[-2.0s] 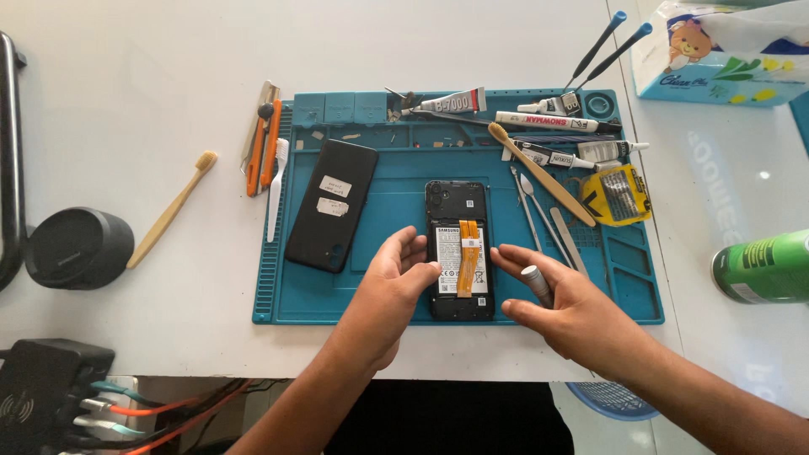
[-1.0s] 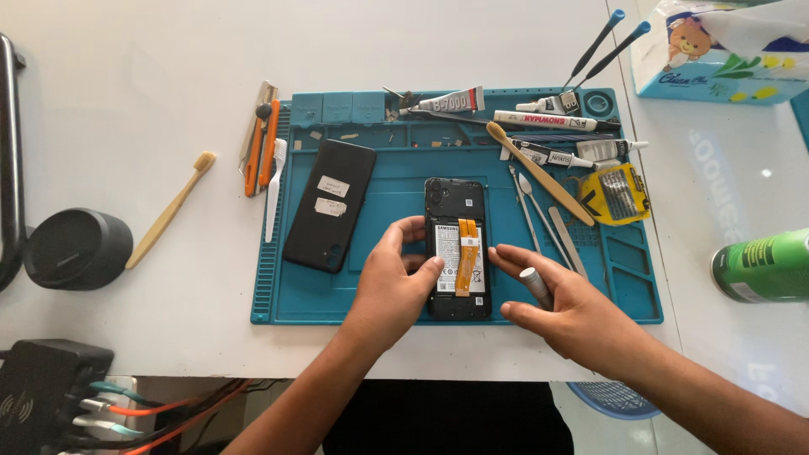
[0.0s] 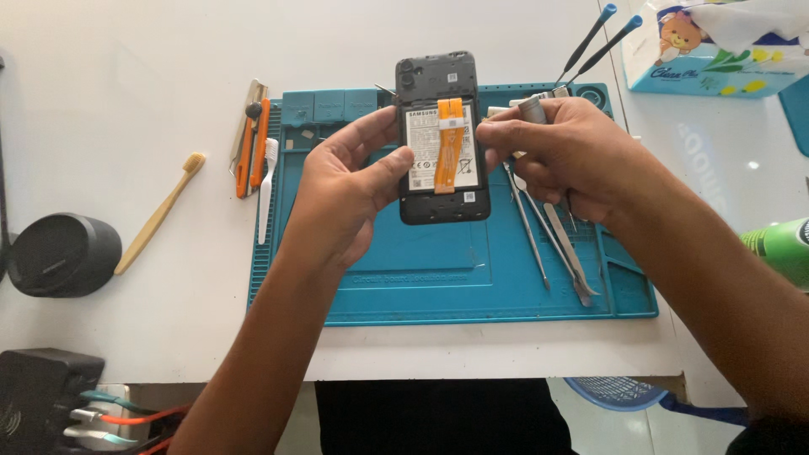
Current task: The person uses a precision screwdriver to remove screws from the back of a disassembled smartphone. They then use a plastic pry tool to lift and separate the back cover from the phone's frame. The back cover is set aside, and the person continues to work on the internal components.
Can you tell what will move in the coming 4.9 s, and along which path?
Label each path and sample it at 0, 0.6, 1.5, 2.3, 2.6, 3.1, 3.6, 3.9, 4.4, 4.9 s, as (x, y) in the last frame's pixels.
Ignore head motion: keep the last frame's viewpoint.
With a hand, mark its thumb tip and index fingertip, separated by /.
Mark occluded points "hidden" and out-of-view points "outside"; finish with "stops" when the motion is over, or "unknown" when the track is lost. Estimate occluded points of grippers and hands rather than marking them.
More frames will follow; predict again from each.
opened black smartphone with exposed battery: (441, 138) (455, 118) (441, 237) stops
gray precision screwdriver: (547, 152) (550, 138) (565, 188) (567, 171) (561, 152) (504, 175) (500, 180) (510, 175) (526, 152) (534, 238)
left hand: (407, 152)/(400, 111) (426, 124)/(423, 106) (420, 243)/(413, 222) (425, 246)/(410, 226) (429, 247)/(414, 248) (429, 250)/(415, 225) (431, 258)/(415, 228) (429, 256)/(415, 227) (429, 254)/(415, 225) (422, 256)/(411, 225)
right hand: (484, 127)/(480, 132) (484, 113)/(495, 135) (556, 164)/(532, 150) (567, 149)/(577, 117) (540, 166)/(533, 134) (489, 182)/(485, 175) (487, 187)/(481, 180) (500, 182)/(489, 170) (510, 160)/(507, 149) (502, 245)/(484, 225)

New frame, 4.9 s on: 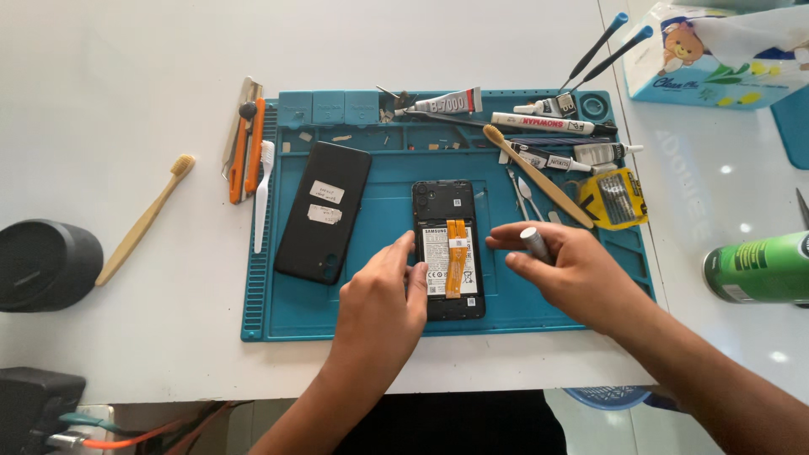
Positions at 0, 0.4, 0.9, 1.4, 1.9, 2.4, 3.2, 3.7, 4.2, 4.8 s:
gray precision screwdriver: (540, 250) (563, 259) (539, 164) (552, 134) (529, 140) (534, 137) (532, 162) (533, 164) (531, 172) (504, 237)
left hand: (425, 267)/(412, 234) (417, 264)/(410, 232) (407, 164)/(414, 146) (405, 189)/(413, 171) (405, 190)/(413, 173) (405, 188)/(413, 171) (456, 218)/(468, 213) (462, 218)/(467, 217) (461, 218)/(467, 217) (454, 286)/(464, 279)
right hand: (507, 257)/(487, 235) (551, 241)/(517, 230) (530, 166)/(549, 118) (529, 156)/(588, 86) (514, 159)/(554, 96) (518, 154)/(562, 93) (517, 185)/(571, 124) (518, 187)/(574, 126) (512, 200)/(577, 137) (487, 265)/(533, 204)

